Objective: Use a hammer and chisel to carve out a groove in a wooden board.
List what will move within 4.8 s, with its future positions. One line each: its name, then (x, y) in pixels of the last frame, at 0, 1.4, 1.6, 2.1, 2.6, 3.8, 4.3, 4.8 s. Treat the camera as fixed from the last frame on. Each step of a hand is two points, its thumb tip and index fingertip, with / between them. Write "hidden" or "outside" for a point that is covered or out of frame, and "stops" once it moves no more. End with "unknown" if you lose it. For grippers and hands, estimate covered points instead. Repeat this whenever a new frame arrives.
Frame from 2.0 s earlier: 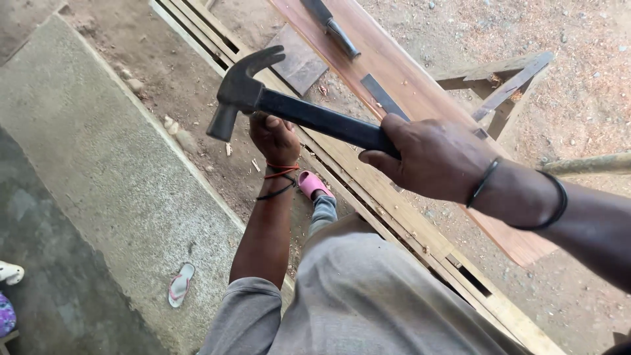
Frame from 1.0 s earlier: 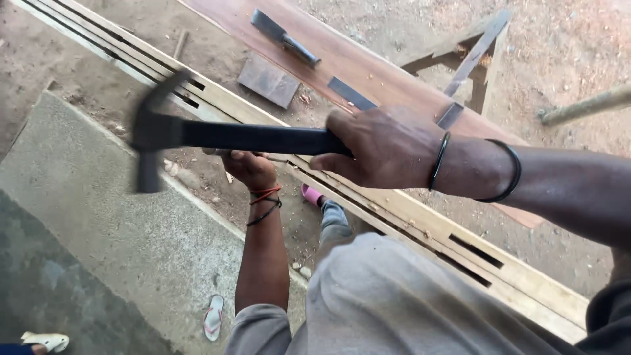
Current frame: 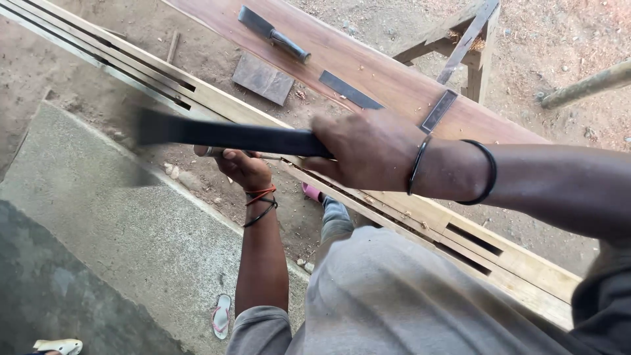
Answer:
claw hammer with black handle: (227, 135) (320, 115) (382, 124) (378, 176) (383, 175) stops
narrow chisel with wooden handle: (235, 154) (260, 167) (236, 151) (219, 135) (248, 140) (213, 137) (211, 137) (208, 150)
left hand: (227, 151)/(234, 136) (260, 162)/(261, 151) (235, 152)/(248, 143) (184, 132)/(213, 131) (205, 127)/(234, 125) (178, 139)/(210, 126) (176, 140)/(209, 126) (175, 161)/(206, 140)
right hand: (294, 166)/(321, 137) (371, 166)/(385, 154) (417, 171)/(434, 165) (414, 205)/(433, 194) stops

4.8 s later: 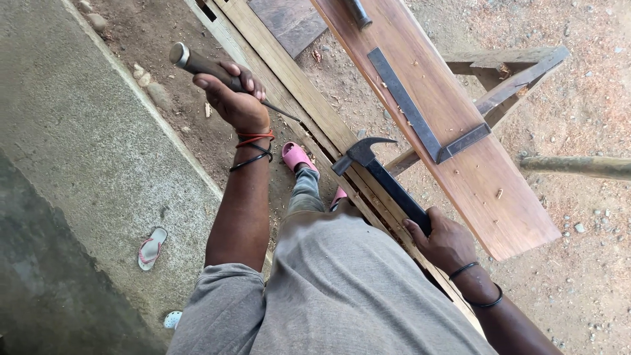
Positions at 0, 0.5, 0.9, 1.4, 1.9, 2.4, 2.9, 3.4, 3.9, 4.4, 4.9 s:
claw hammer with black handle: (389, 183) (388, 134) (288, 86) (248, 72) (312, 112) (312, 122) (246, 44) (235, 36) (307, 112) (408, 120) (391, 186)
narrow chisel with wooden handle: (233, 85) (258, 83) (254, 87) (256, 94) (258, 99) (260, 104) (267, 98) (270, 94) (265, 84) (260, 72) (259, 75)
left hand: (193, 81)/(233, 72) (238, 84)/(265, 74) (241, 93)/(267, 87) (250, 98)/(267, 81) (254, 98)/(271, 89) (253, 101)/(267, 96) (251, 101)/(273, 93) (253, 96)/(272, 87) (255, 99)/(271, 81) (238, 65)/(270, 69) (222, 43)/(256, 62)
right hand: (406, 224)/(430, 228) (412, 188)/(426, 191) (369, 174)/(405, 152) (375, 195)/(408, 160) (371, 181)/(413, 169) (367, 182)/(405, 169) (366, 180)/(401, 144) (373, 179)/(402, 150) (374, 178)/(409, 165) (422, 194)/(437, 187) (411, 232)/(429, 232)

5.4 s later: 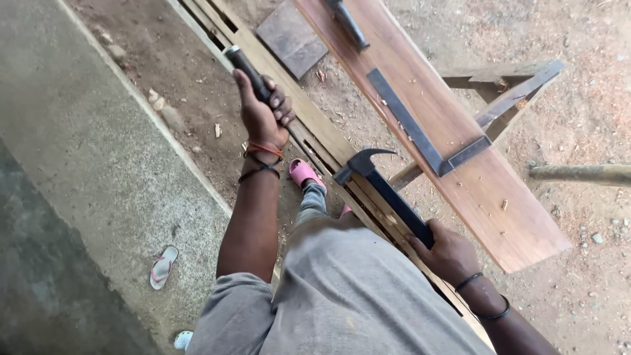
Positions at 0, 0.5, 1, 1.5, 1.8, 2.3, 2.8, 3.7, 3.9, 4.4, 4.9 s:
claw hammer with black handle: (388, 195) (387, 191) (388, 191) (387, 190) (386, 190) (385, 188) (364, 35) (241, 66) (306, 134) (307, 132) (310, 127)
narrow chisel with wooden handle: (270, 103) (246, 96) (244, 92) (248, 91) (247, 87) (247, 106) (270, 111) (266, 119) (262, 129) (264, 126) (266, 123)
left hand: (232, 73)/(269, 88) (210, 83)/(248, 83) (211, 83)/(248, 82) (219, 82)/(253, 82) (212, 70)/(249, 73) (221, 108)/(250, 95) (254, 121)/(276, 102) (250, 126)/(274, 114) (247, 124)/(260, 106) (247, 121)/(259, 110) (260, 129)/(275, 122)
right hand: (408, 236)/(427, 232) (404, 234)/(427, 233) (404, 234)/(426, 234) (403, 233)/(426, 233) (402, 233)/(424, 233) (404, 230)/(426, 228) (420, 157)/(441, 140) (355, 174)/(386, 133) (362, 177)/(393, 162) (357, 185)/(386, 169) (361, 184)/(388, 176)

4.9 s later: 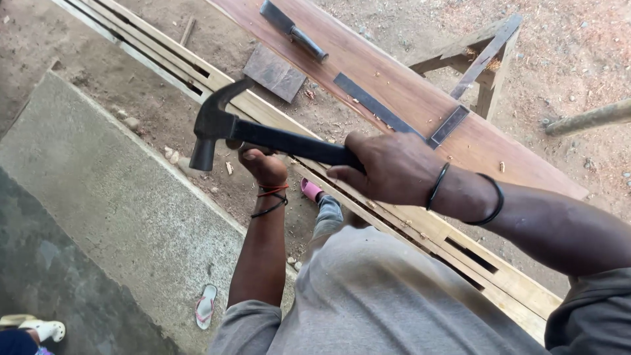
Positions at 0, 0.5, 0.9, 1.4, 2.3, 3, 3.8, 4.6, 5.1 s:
claw hammer with black handle: (276, 139) (330, 142) (398, 177) (396, 188) (395, 185) (395, 187) (394, 185) (318, 97) (280, 139)
narrow chisel with wooden handle: (256, 149) (289, 179) (245, 127) (228, 128) (234, 128) (226, 151) (242, 133) (255, 132) (264, 148)
left hand: (251, 155)/(265, 146) (288, 177)/(294, 162) (205, 116)/(236, 115) (189, 127)/(222, 114) (200, 126)/(231, 115) (195, 162)/(223, 141) (224, 139)/(248, 125) (236, 138)/(256, 124) (248, 145)/(265, 139)
right hand: (333, 177)/(360, 164) (371, 186)/(393, 180) (425, 218)/(444, 216) (420, 224)/(437, 216) (418, 223)/(440, 219) (419, 225)/(440, 221) (418, 223)/(439, 219) (372, 153)/(389, 134) (326, 164)/(358, 151)

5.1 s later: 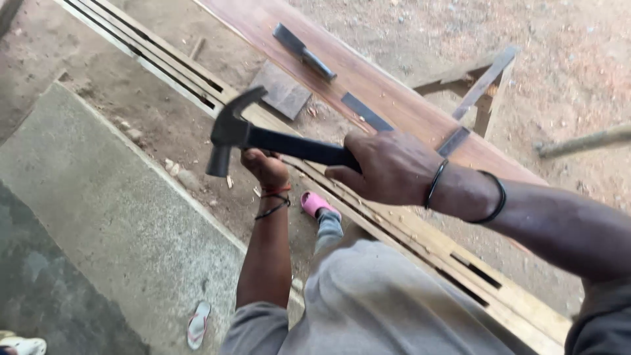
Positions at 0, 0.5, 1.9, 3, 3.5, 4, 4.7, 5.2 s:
claw hammer with black handle: (286, 145) (285, 148) (389, 193) (389, 193) (378, 161) (205, 91) (222, 90) (190, 41)
narrow chisel with wooden handle: (266, 154) hidden (238, 129) (239, 127) (253, 128) (255, 139) (251, 143) (252, 148)
left hand: (251, 150)/(267, 146) (255, 155)/(263, 144) (201, 125)/(238, 120) (211, 123)/(242, 117) (240, 136)/(262, 124) (243, 146)/(261, 133) (237, 150)/(256, 139) (255, 154)/(250, 136)
right hand: (330, 171)/(361, 160) (329, 179)/(357, 161) (413, 222)/(428, 216) (408, 220)/(428, 216) (404, 193)/(420, 191) (305, 143)/(329, 117) (309, 139)/(325, 115) (259, 132)/(295, 85)

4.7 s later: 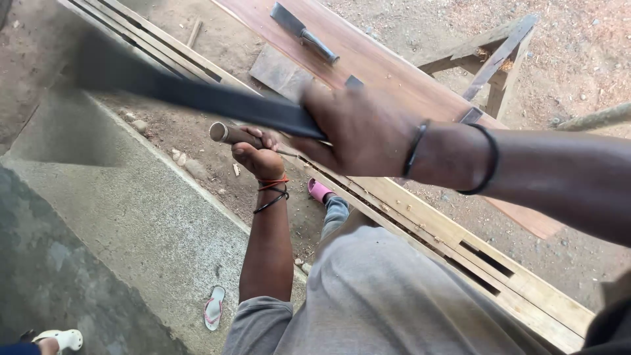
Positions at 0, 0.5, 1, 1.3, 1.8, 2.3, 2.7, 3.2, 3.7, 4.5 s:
claw hammer with black handle: (202, 97) (145, 54) (232, 124) (159, 82) (286, 142) (410, 164) (396, 187) stops
narrow chisel with wooden handle: (250, 141) (252, 146) (253, 150) (236, 146) (265, 156) (259, 142) (249, 133) (238, 123) stops
left hand: (236, 149)/(255, 136) (254, 152)/(249, 134) (234, 154)/(263, 149) (238, 152)/(252, 143) (236, 151)/(247, 137) (234, 145)/(262, 138) (205, 126)/(238, 122) (201, 122)/(237, 117) (204, 119)/(237, 113) (206, 120)/(240, 115)
right hand: (298, 142)/(314, 115) (232, 146)/(271, 91) (304, 158)/(330, 125) (270, 155)/(290, 107) (333, 171)/(356, 153) (435, 202)/(451, 195) (421, 220)/(438, 210) (418, 213)/(438, 208) stops

